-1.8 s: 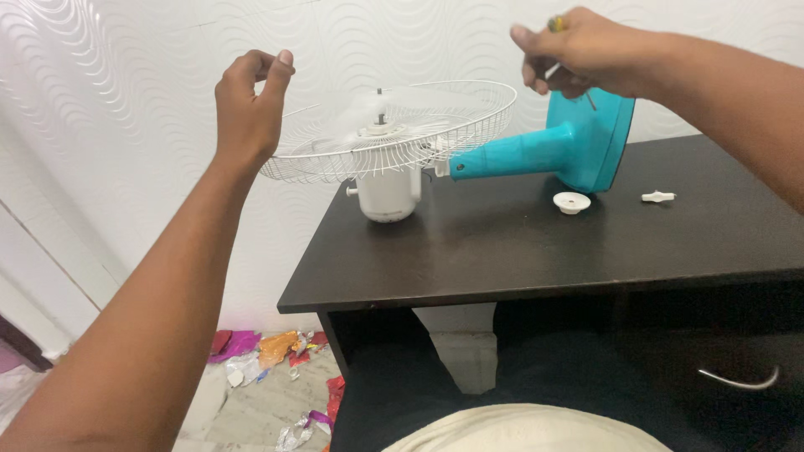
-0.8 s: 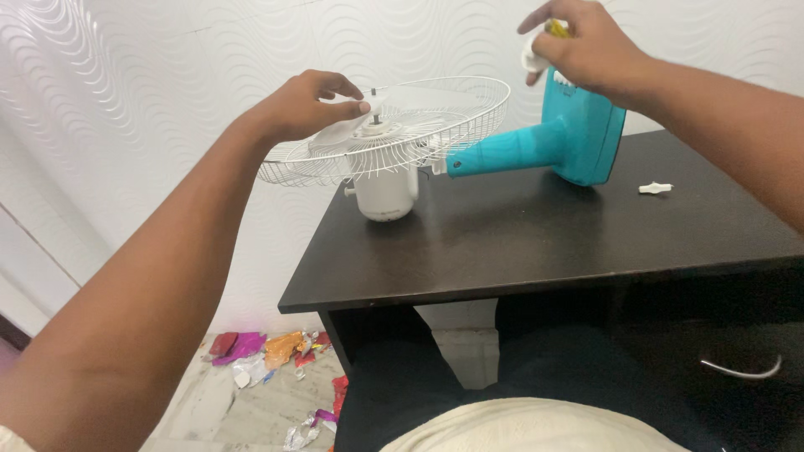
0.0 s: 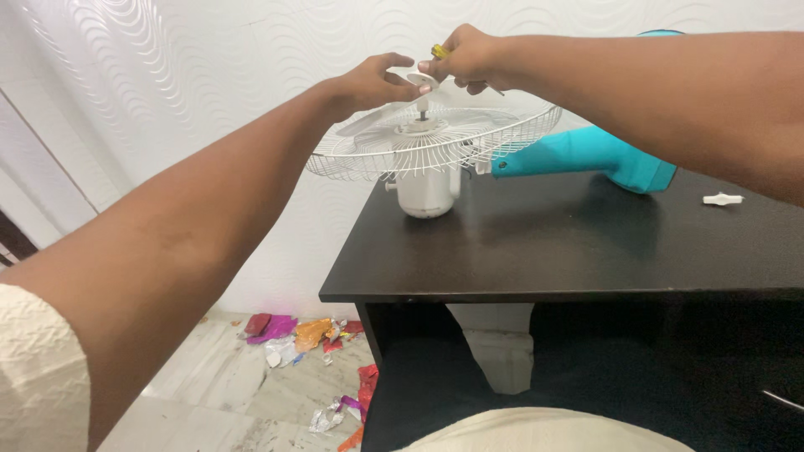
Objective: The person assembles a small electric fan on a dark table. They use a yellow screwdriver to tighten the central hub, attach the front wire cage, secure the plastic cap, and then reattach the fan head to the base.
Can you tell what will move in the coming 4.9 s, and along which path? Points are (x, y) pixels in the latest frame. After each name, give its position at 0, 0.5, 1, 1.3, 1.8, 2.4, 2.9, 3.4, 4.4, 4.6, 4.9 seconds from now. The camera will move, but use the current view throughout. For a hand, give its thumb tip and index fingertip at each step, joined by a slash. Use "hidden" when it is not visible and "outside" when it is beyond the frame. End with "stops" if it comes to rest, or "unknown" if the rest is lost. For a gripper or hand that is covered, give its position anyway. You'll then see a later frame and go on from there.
yellow screwdriver: (446, 55) (435, 57) (437, 43) (460, 59) (460, 66) (465, 68) (462, 68) (441, 54) (421, 57) (421, 57) (422, 50)
left hand: (425, 94)/(407, 67) (427, 96)/(407, 63) (425, 96)/(412, 85) (427, 94)/(404, 89) (427, 94)/(406, 84) (426, 95)/(406, 87) (424, 95)/(402, 91) (424, 95)/(399, 90) (421, 98)/(397, 85) stops
right hand: (418, 67)/(438, 76) (425, 83)/(428, 77) (418, 70)/(433, 67) (445, 84)/(433, 66) (435, 85)/(441, 85) (434, 86)/(443, 84) (427, 89)/(441, 89) (417, 83)/(437, 79) (418, 83)/(435, 79) (418, 93)/(419, 78) (415, 83)/(436, 75)

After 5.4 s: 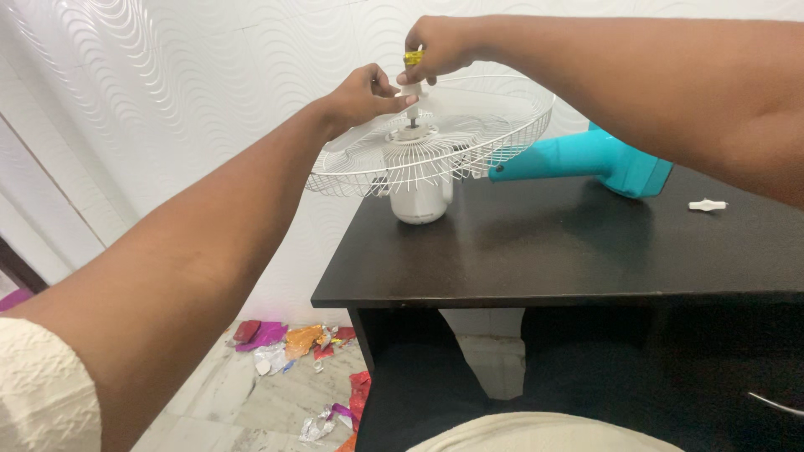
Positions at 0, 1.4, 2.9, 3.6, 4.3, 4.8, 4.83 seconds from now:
yellow screwdriver: (415, 58) (416, 48) (416, 60) (415, 68) (411, 74) stops
right hand: (399, 84)/(427, 79) (417, 82)/(419, 73) (417, 88)/(422, 80) (414, 92)/(430, 86) stops

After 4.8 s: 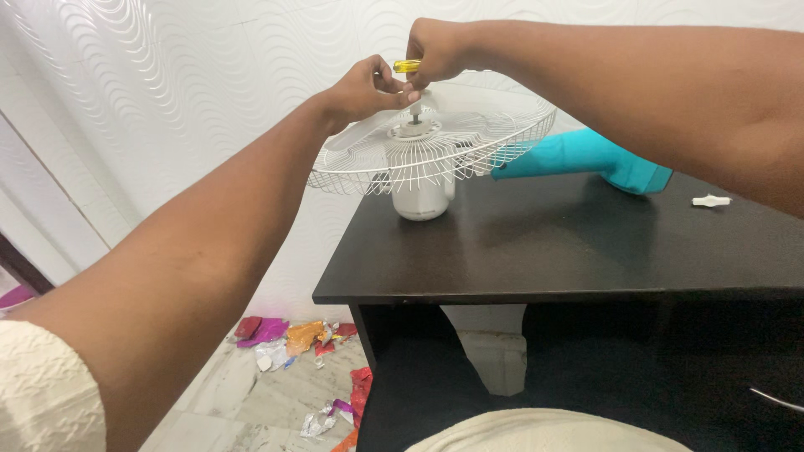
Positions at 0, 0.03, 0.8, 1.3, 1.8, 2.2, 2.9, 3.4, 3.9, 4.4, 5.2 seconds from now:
teal and white table fan: (504, 166) (504, 166) (504, 166) (504, 166) (504, 166) (511, 170) (543, 160) (543, 147) (539, 138) (556, 136) (544, 150)
yellow screwdriver: (410, 67) (409, 67) (581, 14) (722, 180) (759, 137) (749, 120) (750, 170) (752, 211) outside outside (796, 96)
round white plastic cap: (412, 88) (412, 88) (482, 117) stops
white wing screw knob: (711, 201) (711, 201) (711, 201) (711, 201) (737, 162) hidden hidden hidden hidden hidden hidden
left hand: (416, 99)/(392, 80) (416, 99)/(392, 80) (412, 103)/(394, 85) (318, 69)/(302, 61) (301, 115)/(291, 129) (294, 136)/(309, 144) (325, 132)/(338, 129) (339, 153)/(347, 141) (351, 146)/(352, 131) (365, 130)/(355, 116) (568, 247)/(545, 216)
right hand: (416, 90)/(421, 78) (415, 90)/(419, 78) (536, 35)/(541, 46) (691, 196)/(710, 177) (721, 143)/(718, 150) (664, 92)/(701, 103) (710, 114)/(727, 113) (719, 160)/(728, 160) (798, 106)/(786, 140) (752, 112)/(777, 109) (764, 158)/(734, 90)

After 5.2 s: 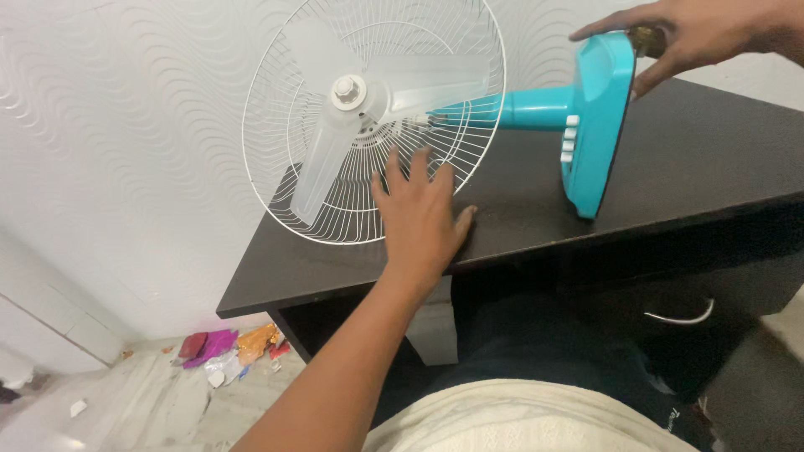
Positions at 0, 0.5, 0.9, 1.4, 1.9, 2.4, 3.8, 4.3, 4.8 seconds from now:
teal and white table fan: (445, 117) (457, 103) (440, 98) (442, 112) (452, 125) (325, 129) (479, 113) (463, 127) (467, 130)
yellow screwdriver: (643, 40) (623, 42) (566, 63) hidden hidden hidden (442, 162) (561, 139) (555, 150)
white wing screw knob: hidden hidden hidden hidden hidden hidden (419, 150) (504, 103) (507, 105)
left hand: (470, 207)/(444, 181) (421, 161)/(416, 157) (412, 175)/(399, 160) (440, 146)/(430, 126) (395, 150)/(391, 155) (361, 162)/(362, 164) (401, 119)/(345, 65) (340, 125)/(319, 149) (350, 187)/(290, 123)
right hand: (626, 100)/(596, 40) (590, 131)/(585, 57) (528, 162)/(523, 87) (558, 169)/(548, 92) (531, 114)/(563, 35) (384, 118)/(440, 57) (416, 139)/(407, 130) (502, 103)/(501, 102) (507, 108)/(503, 99)

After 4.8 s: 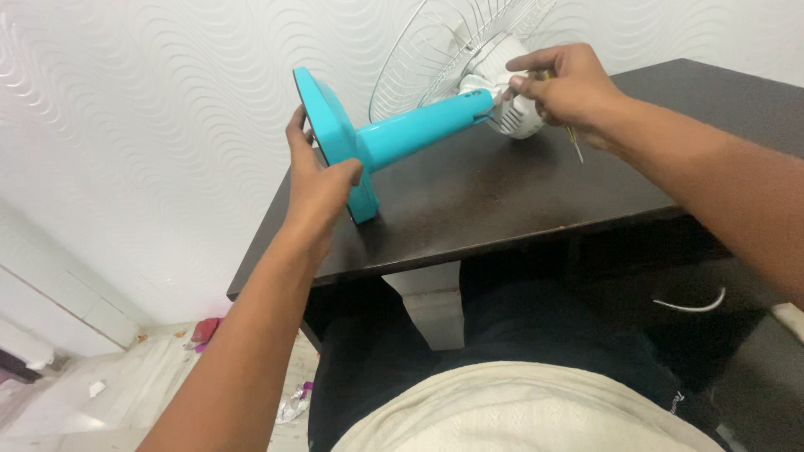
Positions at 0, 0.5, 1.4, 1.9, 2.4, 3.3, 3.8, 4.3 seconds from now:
teal and white table fan: (474, 105) (468, 103) (466, 136) (460, 136) stops
yellow screwdriver: (568, 126) (594, 124) (535, 118) (578, 132) (563, 144) (541, 163) (536, 167) (532, 169)
white wing screw knob: (518, 80) (546, 71) (495, 124) (478, 134) (480, 129) (477, 133) stops
left hand: (357, 167)/(297, 104) (287, 64)/(325, 125) (329, 87)/(288, 43) stops
right hand: (518, 83)/(515, 74) (548, 76)/(544, 75) (499, 130)/(505, 116) (479, 142)/(476, 132) (478, 147)/(481, 119) (465, 119)/(482, 145) (466, 125)/(479, 151) (470, 127)/(482, 157)

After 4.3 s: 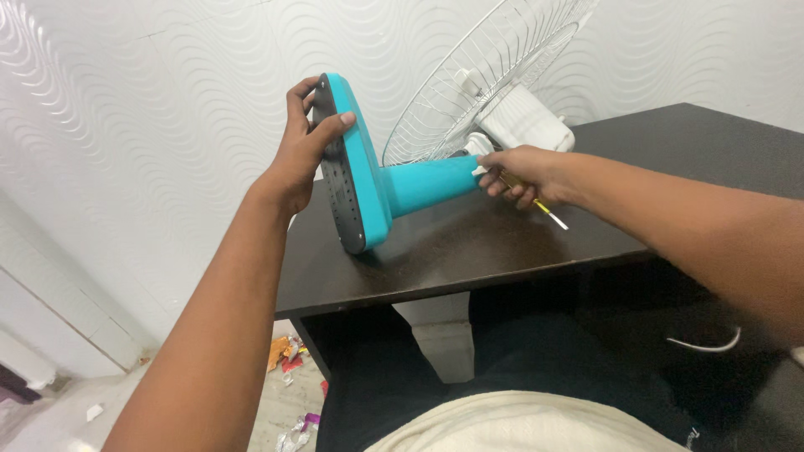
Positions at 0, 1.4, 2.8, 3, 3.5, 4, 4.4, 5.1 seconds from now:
yellow screwdriver: (534, 201) (540, 204) (519, 207) hidden hidden hidden hidden hidden
left hand: (350, 124)/(309, 81) (355, 124)/(313, 76) (359, 130)/(319, 79) stops
right hand: (475, 160)/(486, 188) (470, 162)/(481, 187) (473, 163)/(489, 191) (470, 184)/(504, 196) (480, 191)/(502, 180) (486, 198)/(488, 172) (485, 204)/(485, 184) (488, 208)/(485, 190)

